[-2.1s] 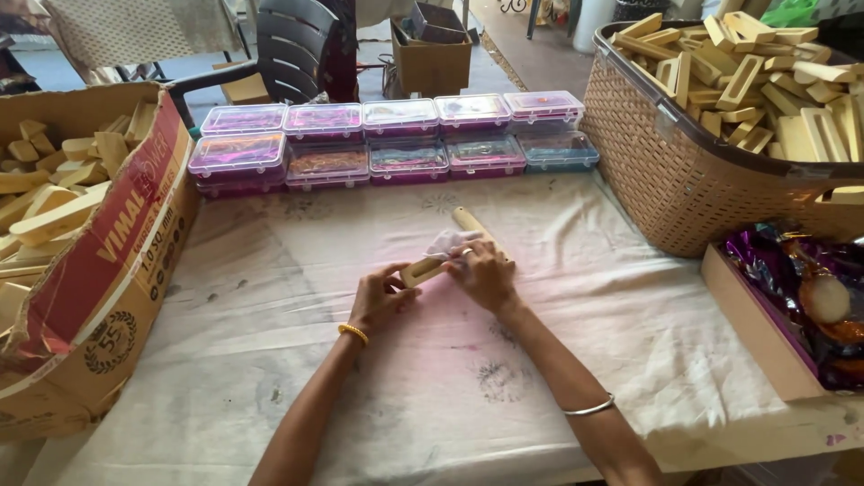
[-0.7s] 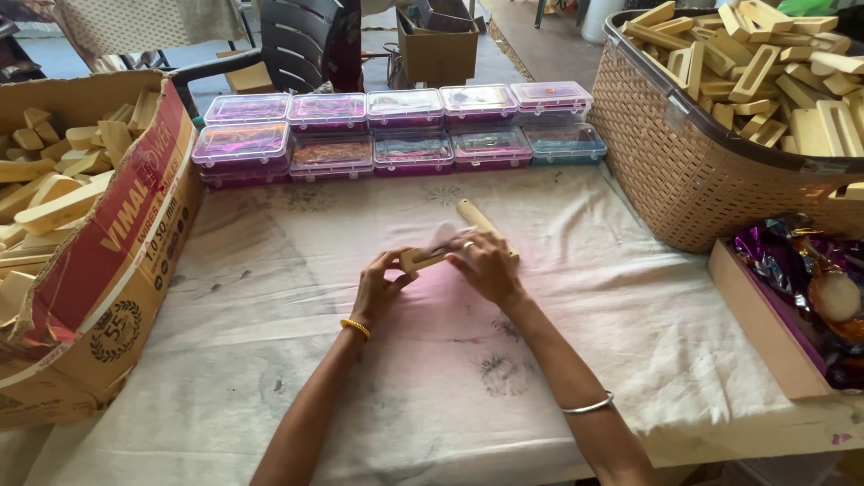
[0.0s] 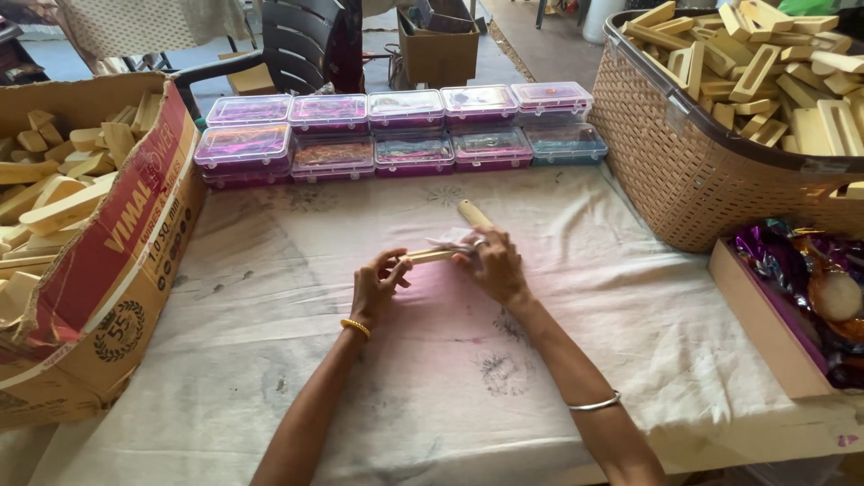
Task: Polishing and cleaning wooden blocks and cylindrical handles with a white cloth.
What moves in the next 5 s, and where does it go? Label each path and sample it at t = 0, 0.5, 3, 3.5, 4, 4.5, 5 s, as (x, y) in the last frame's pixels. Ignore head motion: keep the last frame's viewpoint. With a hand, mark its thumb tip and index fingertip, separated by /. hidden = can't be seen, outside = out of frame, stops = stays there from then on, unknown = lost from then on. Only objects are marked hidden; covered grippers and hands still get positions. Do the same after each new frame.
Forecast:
slotted wooden handle: (436, 254) (438, 253) (455, 265) stops
white cloth: (460, 244) (460, 245) (453, 275) stops
left hand: (408, 263)/(400, 242) (416, 268)/(404, 232) (431, 286)/(429, 269) stops

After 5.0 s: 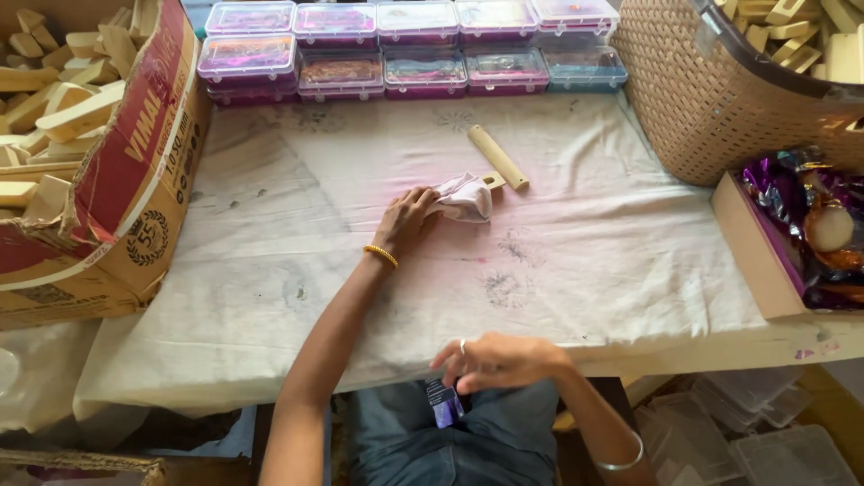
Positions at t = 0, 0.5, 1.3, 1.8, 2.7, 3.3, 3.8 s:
white cloth: (463, 198) (460, 190) (452, 191) (443, 192) (474, 178) (447, 192) (468, 176)
left hand: (439, 214)/(437, 195) (435, 209)/(434, 193) (435, 209)/(430, 184) (435, 208)/(427, 181) (434, 206)/(434, 176) (438, 208)/(432, 170) (438, 206)/(435, 178)
right hand: (457, 385)/(434, 364) (459, 204)/(476, 172) (452, 206)/(467, 190) (449, 210)/(453, 183) (476, 193)/(480, 174) (448, 219)/(448, 193) (460, 200)/(460, 183)

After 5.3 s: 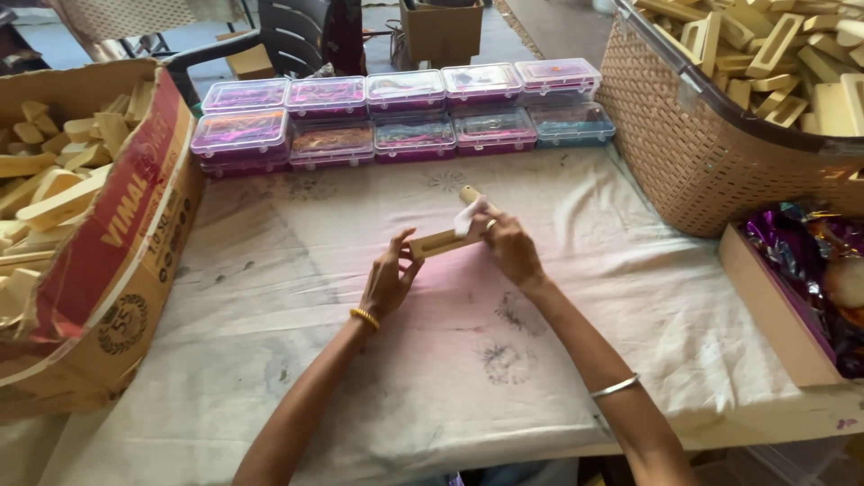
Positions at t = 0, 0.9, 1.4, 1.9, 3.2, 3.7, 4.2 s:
white cloth: (471, 217) (468, 225) (421, 239) (451, 229) (458, 221) (466, 228) (447, 229)
left hand: (421, 261)/(416, 231) (416, 250)/(410, 230) (421, 256)/(422, 245) (413, 251)/(415, 241) (416, 256)/(419, 239) (406, 243)/(410, 241) (406, 245)/(410, 240)
right hand: (479, 231)/(475, 220) (464, 227)/(457, 219) (435, 248)/(422, 231) (454, 233)/(452, 222) (457, 231)/(455, 218) (471, 230)/(473, 218) (452, 240)/(449, 226)

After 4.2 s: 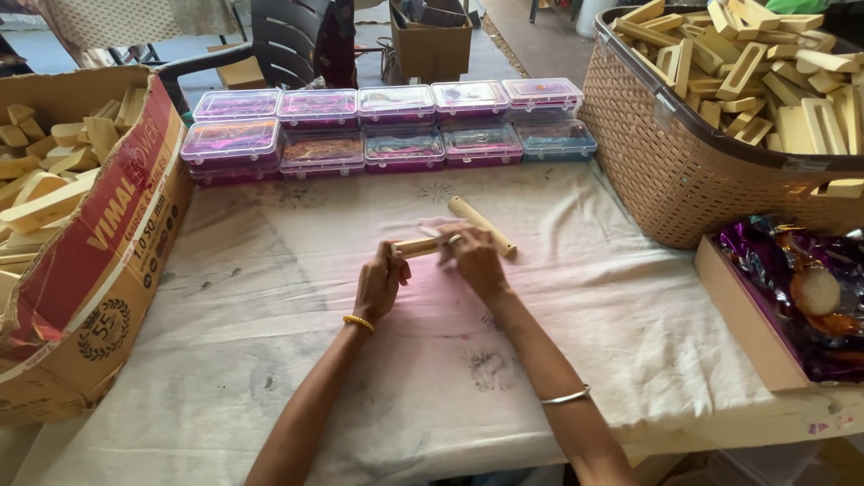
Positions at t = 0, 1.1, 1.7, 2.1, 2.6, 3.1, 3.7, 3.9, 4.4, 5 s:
slotted wooden handle: (428, 244) (437, 249) (439, 257) (423, 261) (417, 260) (430, 259) (432, 258) (430, 266) (447, 270) (434, 268)
white cloth: (440, 234) (410, 247) (418, 261) (440, 242) (432, 248) (411, 270) (419, 266) (445, 258) (440, 264) (465, 252)
left hand: (400, 249)/(403, 244) (410, 255)/(414, 244) (411, 259)/(408, 245) (399, 262)/(396, 240) (391, 264)/(390, 242) (398, 256)/(398, 233) (407, 265)/(405, 256) (401, 258)/(398, 256) (410, 268)/(408, 261) (405, 267)/(395, 266)
right hand: (445, 244)/(442, 230) (427, 253)/(413, 238) (419, 257)/(423, 256) (442, 255)/(447, 241) (440, 267)/(424, 245) (400, 283)/(392, 255) (406, 308)/(414, 249) (431, 269)/(434, 249) (442, 263)/(439, 258) (459, 248)/(462, 245)

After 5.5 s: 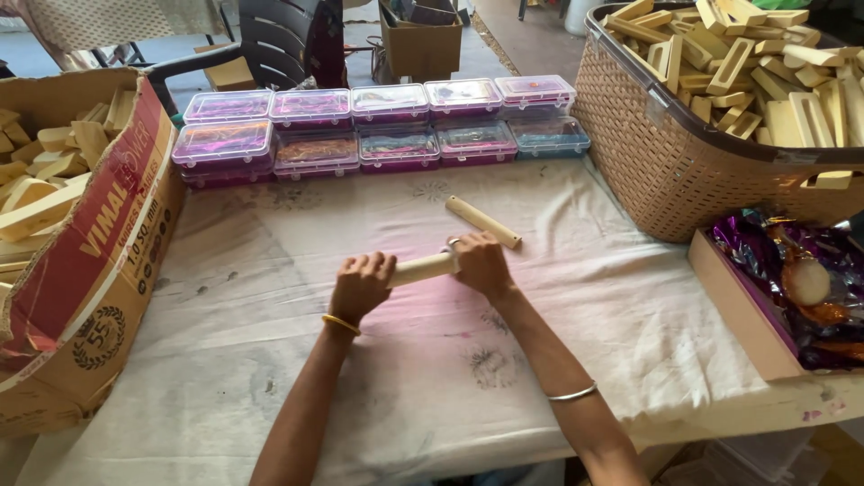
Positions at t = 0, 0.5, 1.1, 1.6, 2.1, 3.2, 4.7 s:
slotted wooden handle: (423, 269) (419, 267) (432, 265) (441, 257) (371, 232) (419, 232) (432, 250)
white cloth: (452, 252) (443, 246) (452, 248) (476, 233) (387, 248) (435, 232) (440, 239)
left hand: (389, 269)/(386, 261) (392, 269)/(394, 258) (402, 267)/(397, 261) (430, 278)/(427, 279) (367, 258)/(393, 252) (406, 264)/(409, 244) (420, 272)/(416, 241)
right hand: (443, 250)/(447, 243) (434, 258)/(436, 242) (460, 222)/(451, 244) (460, 227)/(468, 217) (386, 281)/(383, 271) (449, 229)/(425, 223) (433, 234)/(464, 202)

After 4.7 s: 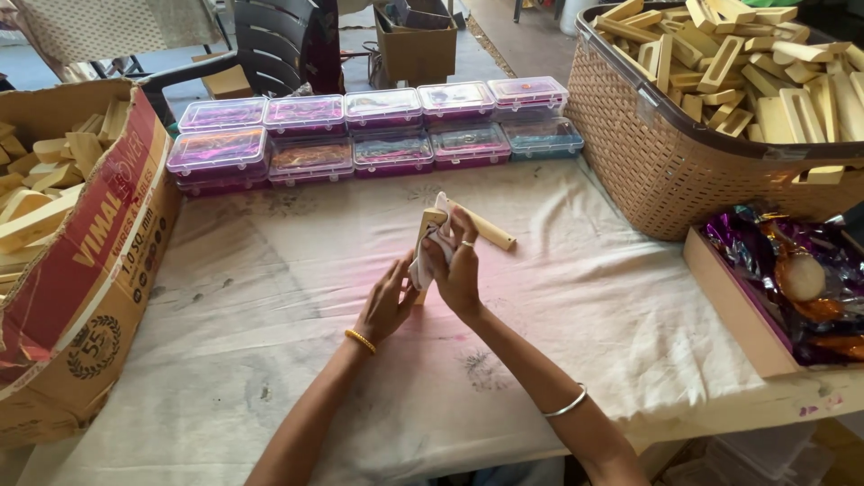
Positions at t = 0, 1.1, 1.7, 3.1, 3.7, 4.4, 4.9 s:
slotted wooden handle: (425, 257) (425, 257) (420, 256) (415, 255) (415, 259) (404, 259) (375, 243)
white cloth: (433, 246) (420, 230) (429, 238) (436, 244) (444, 245) (446, 244) (465, 253)
left hand: (415, 279)/(409, 248) (426, 285)/(416, 268) (411, 279)/(405, 263) (392, 265)/(385, 257) (398, 267)/(388, 265) (388, 256)/(391, 267) (354, 247)/(357, 258)
right hand: (426, 240)/(456, 208) (423, 244)/(431, 236) (420, 251)/(428, 241) (443, 248)/(445, 237) (452, 249)/(454, 236) (443, 232)/(457, 223) (484, 239)/(500, 212)

